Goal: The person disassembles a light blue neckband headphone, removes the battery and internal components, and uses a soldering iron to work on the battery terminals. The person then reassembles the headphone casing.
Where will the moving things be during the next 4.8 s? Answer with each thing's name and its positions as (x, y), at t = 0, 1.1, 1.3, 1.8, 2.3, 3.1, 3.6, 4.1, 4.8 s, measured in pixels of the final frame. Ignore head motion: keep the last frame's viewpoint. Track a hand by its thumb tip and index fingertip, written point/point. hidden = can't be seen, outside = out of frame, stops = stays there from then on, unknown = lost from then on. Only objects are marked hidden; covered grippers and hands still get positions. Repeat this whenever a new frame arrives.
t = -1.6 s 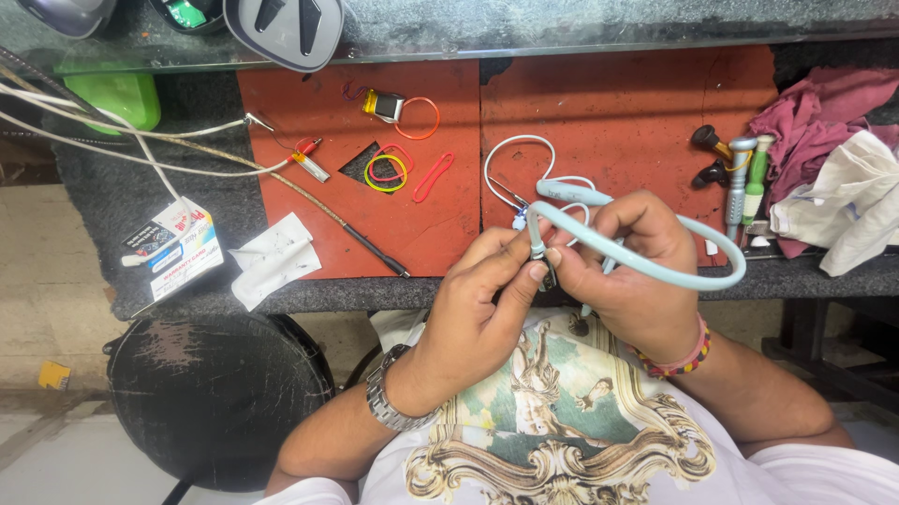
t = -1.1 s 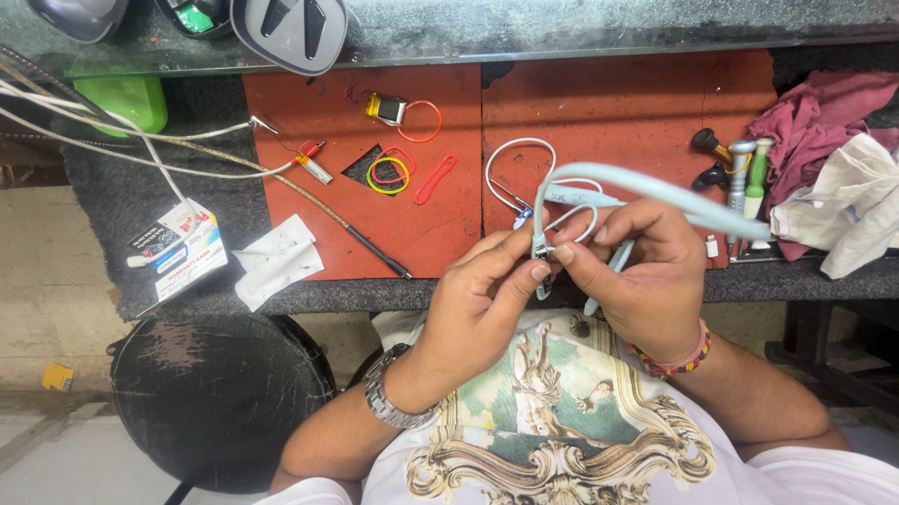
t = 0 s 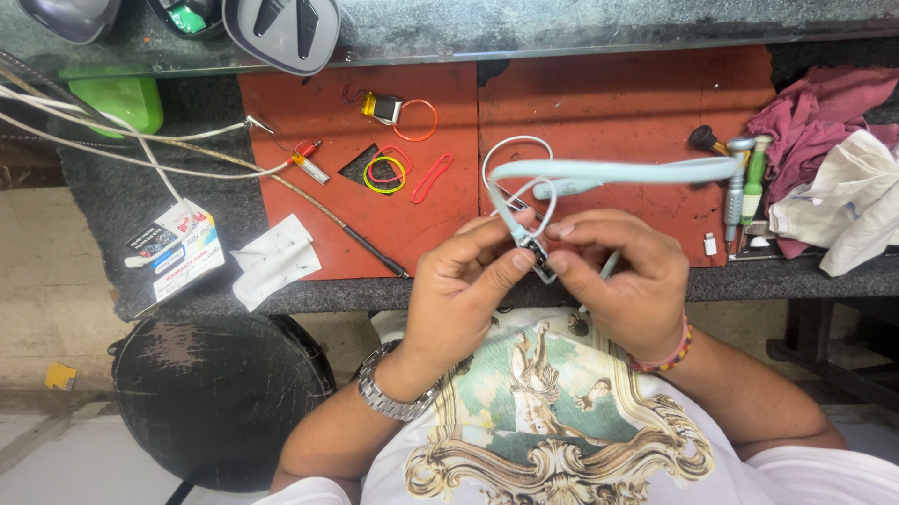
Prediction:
light blue neckband headphone: (632, 173) (543, 305) (529, 327) (559, 312) (651, 287) (537, 317) (519, 349) (659, 241) (666, 226)
light blue three-hole casing cover: (611, 262) (608, 278) (607, 280) (612, 253) (612, 244) hidden hidden (603, 290) (621, 264)
left hand: (522, 261)/(529, 219) (520, 261)/(532, 229) (518, 256)/(528, 224) (532, 260)/(538, 230) (535, 268)/(541, 226) (515, 253)/(528, 219) (517, 251)/(531, 216) (533, 254)/(551, 225) (535, 265)/(550, 223)
right hand: (556, 259)/(568, 234) (546, 281)/(554, 252) (547, 283)/(551, 251) (554, 249)/(558, 211) (548, 253)/(574, 209) (541, 279)/(554, 252) (549, 289)/(554, 259) (555, 235)/(558, 207) (558, 252)/(552, 227)

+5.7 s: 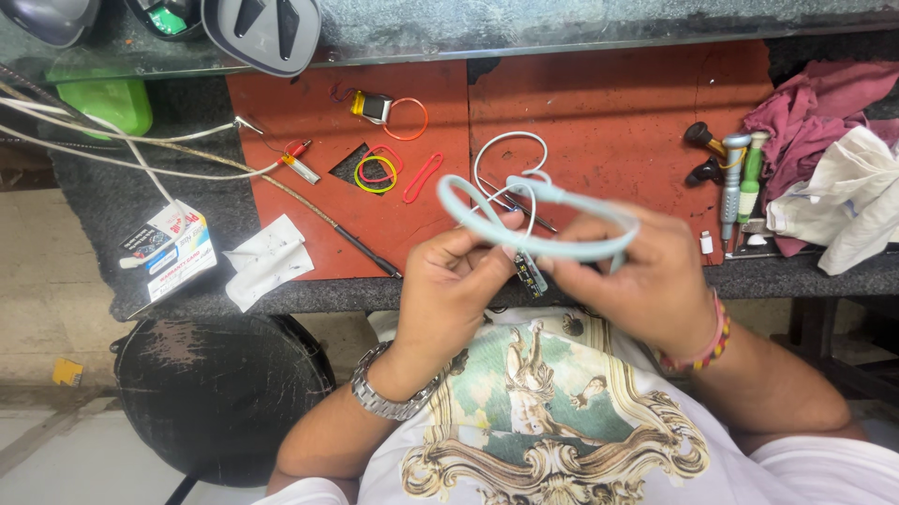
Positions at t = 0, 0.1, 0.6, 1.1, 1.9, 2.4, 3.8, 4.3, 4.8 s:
light blue neckband headphone: (541, 247) (471, 331) (471, 329) (576, 103) (576, 88) (544, 39) (553, 35) (575, 46) (596, 48)
light blue three-hole casing cover: (617, 262) (607, 285) hidden hidden hidden hidden hidden hidden hidden
left hand: (509, 249)/(519, 216) (507, 245)/(517, 215) (504, 234)/(516, 208) (513, 236)/(521, 220) (510, 245)/(526, 221) (517, 251)/(530, 224) (519, 259)/(528, 234) (522, 269)/(522, 242) (527, 278)/(534, 250)
right hand: (551, 262)/(556, 245) (536, 294)/(553, 260) (537, 271)/(542, 248) (551, 266)/(556, 243) (557, 285)/(555, 264) (555, 287)/(554, 256) (573, 295)/(563, 258) (562, 289)/(562, 260) (565, 291)/(559, 259)

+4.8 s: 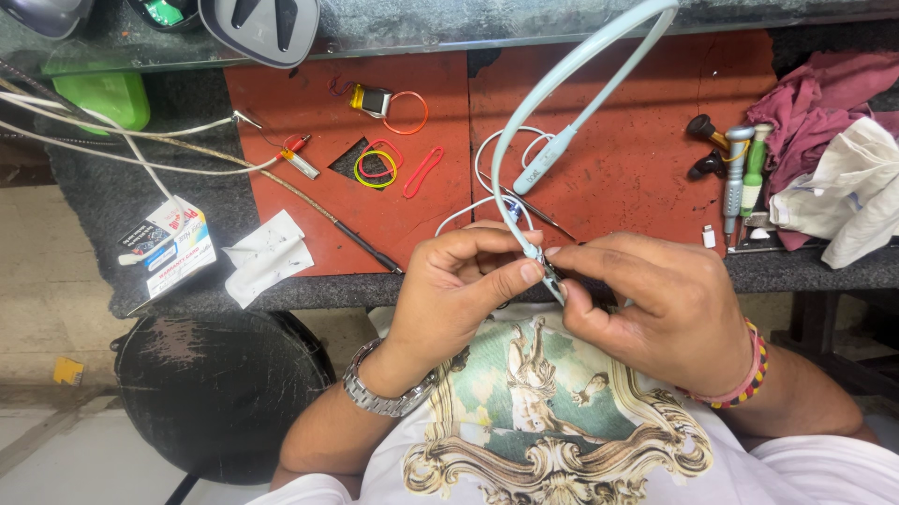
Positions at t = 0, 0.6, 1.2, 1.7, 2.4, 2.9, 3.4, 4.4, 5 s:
light blue neckband headphone: (597, 41) (590, 31) (609, 46) (617, 46) outside outside outside (387, 61) (391, 12)
light blue three-hole casing cover: hidden hidden hidden hidden (633, 215) (587, 190) (580, 204) stops
left hand: (528, 274)/(535, 245) (528, 278)/(539, 248) (534, 282)/(543, 250) (527, 275)/(538, 239) (449, 213)/(456, 182) (450, 215)/(461, 184) (419, 191)/(417, 147) (485, 124)/(495, 89) (515, 156)/(516, 78)
right hand: (567, 287)/(560, 254) (565, 287)/(566, 260) (560, 279)/(567, 264) (563, 285)/(569, 255) (586, 205)/(594, 180) (557, 191)/(578, 121) (585, 195)/(572, 172) (573, 193)/(582, 141) (563, 218)/(586, 174)

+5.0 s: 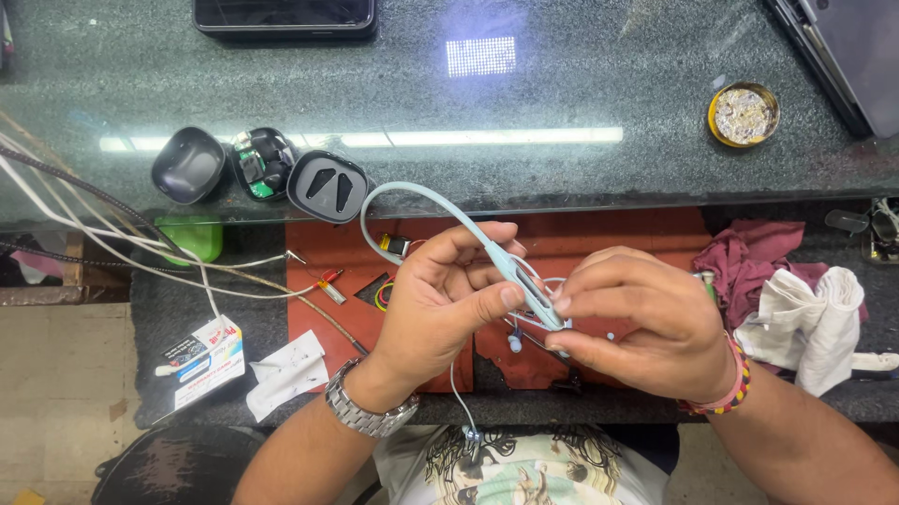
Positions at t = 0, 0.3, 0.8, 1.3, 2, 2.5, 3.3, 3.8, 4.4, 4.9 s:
light blue neckband headphone: (414, 189) (418, 185) (409, 200) (394, 245) (374, 191) (415, 302) (534, 313) (540, 333) (539, 333) (536, 293)
left hand: (510, 294)/(509, 234) (512, 298)/(516, 235) (522, 318)/(523, 238) (517, 298)/(523, 248) (521, 306)/(518, 244) (492, 294)/(519, 250) (522, 332)/(540, 297) (525, 357)/(540, 315) (528, 355)/(541, 315) (518, 326)/(508, 277)
right hand: (553, 348)/(567, 310) (549, 351)/(574, 342) (542, 353)/(564, 328) (561, 320)/(571, 288) (576, 290)/(573, 274) (605, 301)/(636, 267) (552, 337)/(620, 321) (548, 347)/(638, 342) (563, 358)/(645, 350) (563, 313)/(582, 299)

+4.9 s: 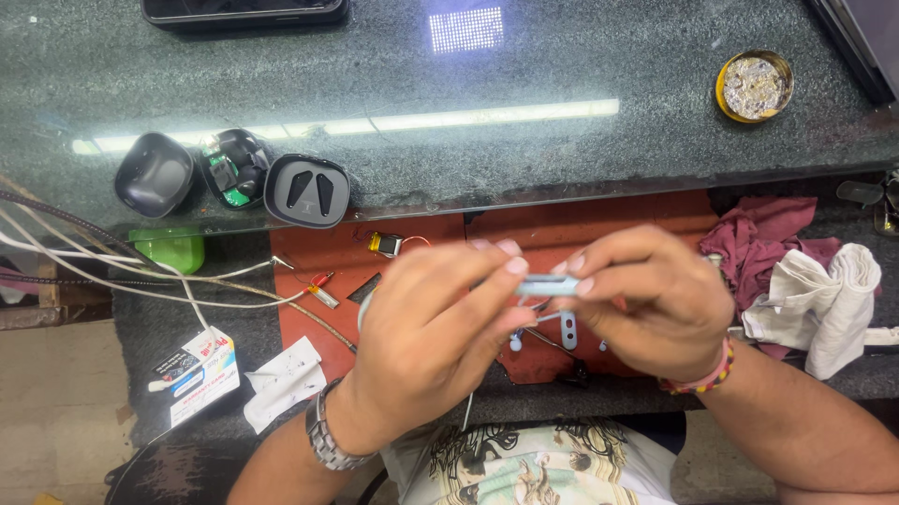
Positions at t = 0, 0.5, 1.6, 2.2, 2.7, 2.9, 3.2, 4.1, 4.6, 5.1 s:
light blue neckband headphone: (537, 286) (400, 288) (472, 183) (479, 176) (479, 178) (481, 175) (435, 170) (339, 272) stops
metal tweezers: (545, 341) (545, 341) hidden hidden hidden hidden hidden (525, 325) (592, 304) (593, 454)
left hand: (519, 323)/(507, 275) (512, 309)/(518, 269) (551, 324)/(569, 344) (551, 316)/(574, 331) (552, 318)/(575, 331) (551, 314)/(574, 324) (533, 298)/(560, 293) (482, 264)/(476, 240) (493, 276)/(489, 249) (480, 263)/(476, 230)
right hand: (565, 302)/(584, 288) (580, 312)/(606, 299) (592, 413)/(637, 406) (590, 405)/(627, 399) (572, 389)/(620, 386) (597, 400)/(623, 390) (561, 361)/(609, 368) (546, 353)/(547, 320) (598, 330)/(602, 309) (636, 464)/(571, 466)

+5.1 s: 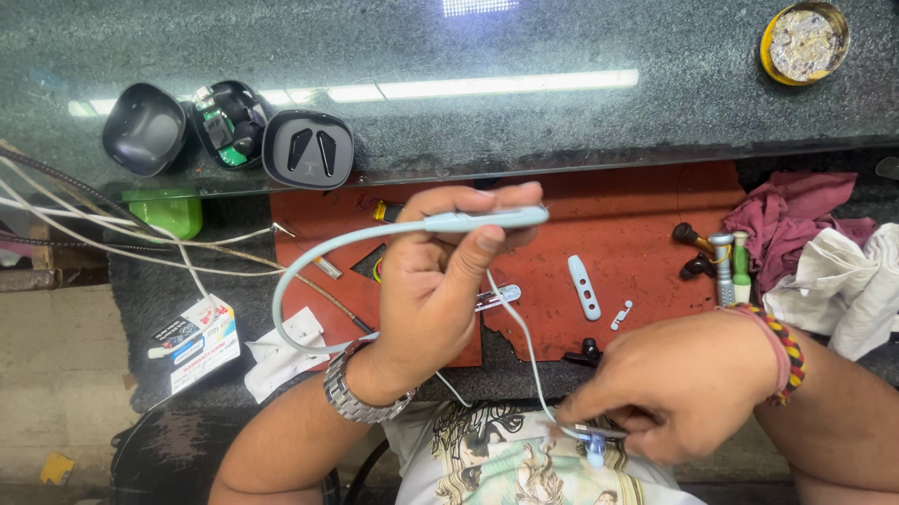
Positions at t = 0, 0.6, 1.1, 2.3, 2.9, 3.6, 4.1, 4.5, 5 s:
light blue neckband headphone: (344, 240) (259, 226) (344, 240) (369, 286) (371, 263) (350, 211) (377, 190) (394, 188) (393, 182)
metal tweezers: (597, 432) (613, 399) (735, 256) (587, 287) (586, 282) (678, 339) (663, 359) (669, 374) (626, 375)
left hand: (490, 234)/(486, 199) (386, 191)/(380, 162) (509, 253)/(510, 212) (538, 288)/(551, 250) (534, 274)/(543, 225) (477, 254)/(476, 223) (509, 268)/(516, 234) (524, 279)/(531, 243) (530, 290)/(534, 244)
right hand: (640, 443)/(573, 443) (688, 426)/(670, 428) (657, 273)/(685, 258) (599, 319)/(613, 309) (588, 302)/(605, 292) (577, 278)/(587, 283) (572, 286)/(553, 255) (573, 306)/(557, 272) (561, 304)/(544, 267)

